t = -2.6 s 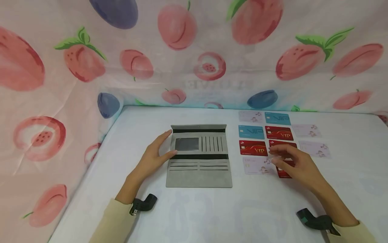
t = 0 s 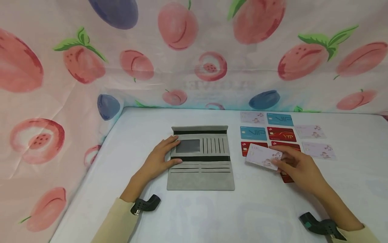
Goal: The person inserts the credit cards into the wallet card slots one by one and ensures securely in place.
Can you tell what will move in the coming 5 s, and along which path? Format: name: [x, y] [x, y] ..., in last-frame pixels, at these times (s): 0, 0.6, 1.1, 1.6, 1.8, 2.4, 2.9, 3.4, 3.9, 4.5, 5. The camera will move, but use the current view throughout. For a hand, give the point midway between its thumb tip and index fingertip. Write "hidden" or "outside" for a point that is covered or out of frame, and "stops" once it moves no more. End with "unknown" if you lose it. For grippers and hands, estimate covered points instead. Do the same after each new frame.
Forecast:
pale pink floral card: [264, 157] [247, 143] [227, 140] [221, 138] [218, 141] [216, 146] [212, 144] [207, 145] [203, 145] [199, 145] [198, 145]
right hand: [271, 155] [255, 141] [237, 136] [229, 133] [226, 136] [222, 143] [222, 140] [219, 142] [216, 142] [211, 144] [209, 145]

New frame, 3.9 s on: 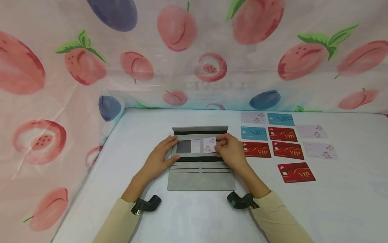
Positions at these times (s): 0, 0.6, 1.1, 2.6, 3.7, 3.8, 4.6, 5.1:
pale pink floral card: [204, 146] [199, 146] [198, 146] [195, 146] stops
right hand: [217, 142] [212, 144] [210, 145] [206, 146] [205, 145] [205, 145] [216, 137] [250, 140]

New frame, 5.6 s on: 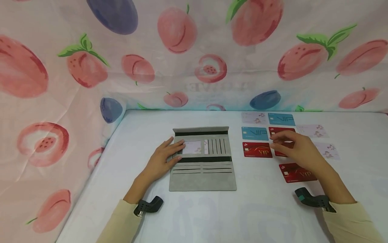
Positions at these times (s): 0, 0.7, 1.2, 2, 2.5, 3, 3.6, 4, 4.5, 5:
red VIP card: [298, 173] [298, 173] [297, 172] [300, 171] [300, 171] [295, 163] [273, 152] [258, 150] [239, 144] [227, 142]
right hand: [272, 143] [297, 165] [301, 170] [301, 170] [304, 168] [303, 157] [283, 148] [267, 146] [247, 140] [234, 138]

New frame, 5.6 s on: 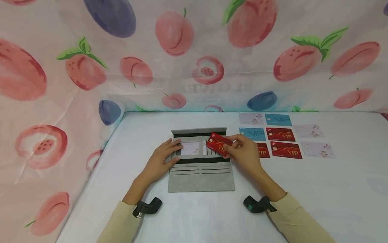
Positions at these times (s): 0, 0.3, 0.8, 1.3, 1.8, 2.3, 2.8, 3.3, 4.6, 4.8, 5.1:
red VIP card: [220, 145] [220, 146] [218, 148] [218, 148] [217, 147] [216, 147] [213, 147] [211, 147] stops
right hand: [226, 142] [225, 143] [223, 145] [224, 145] [222, 142] [222, 142] [224, 141] [221, 143] [214, 144] stops

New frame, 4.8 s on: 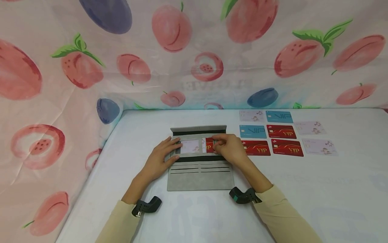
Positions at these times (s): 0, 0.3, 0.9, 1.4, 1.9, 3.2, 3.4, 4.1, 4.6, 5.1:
right hand: [214, 142] [214, 140] [212, 141] [211, 141] [211, 143] [213, 150] [213, 150] [213, 151] [213, 152] [216, 149]

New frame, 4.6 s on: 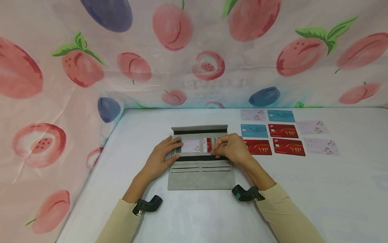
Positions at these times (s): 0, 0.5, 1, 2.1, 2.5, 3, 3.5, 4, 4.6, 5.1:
red VIP card: [257, 147] [257, 147] [257, 147] [256, 147] [256, 147] [259, 145] [256, 146] [251, 137] [232, 135] [225, 140]
right hand: [214, 151] [217, 148] [254, 138] [265, 146] [264, 146] [263, 144] [262, 144] [259, 135] [240, 133] [230, 138]

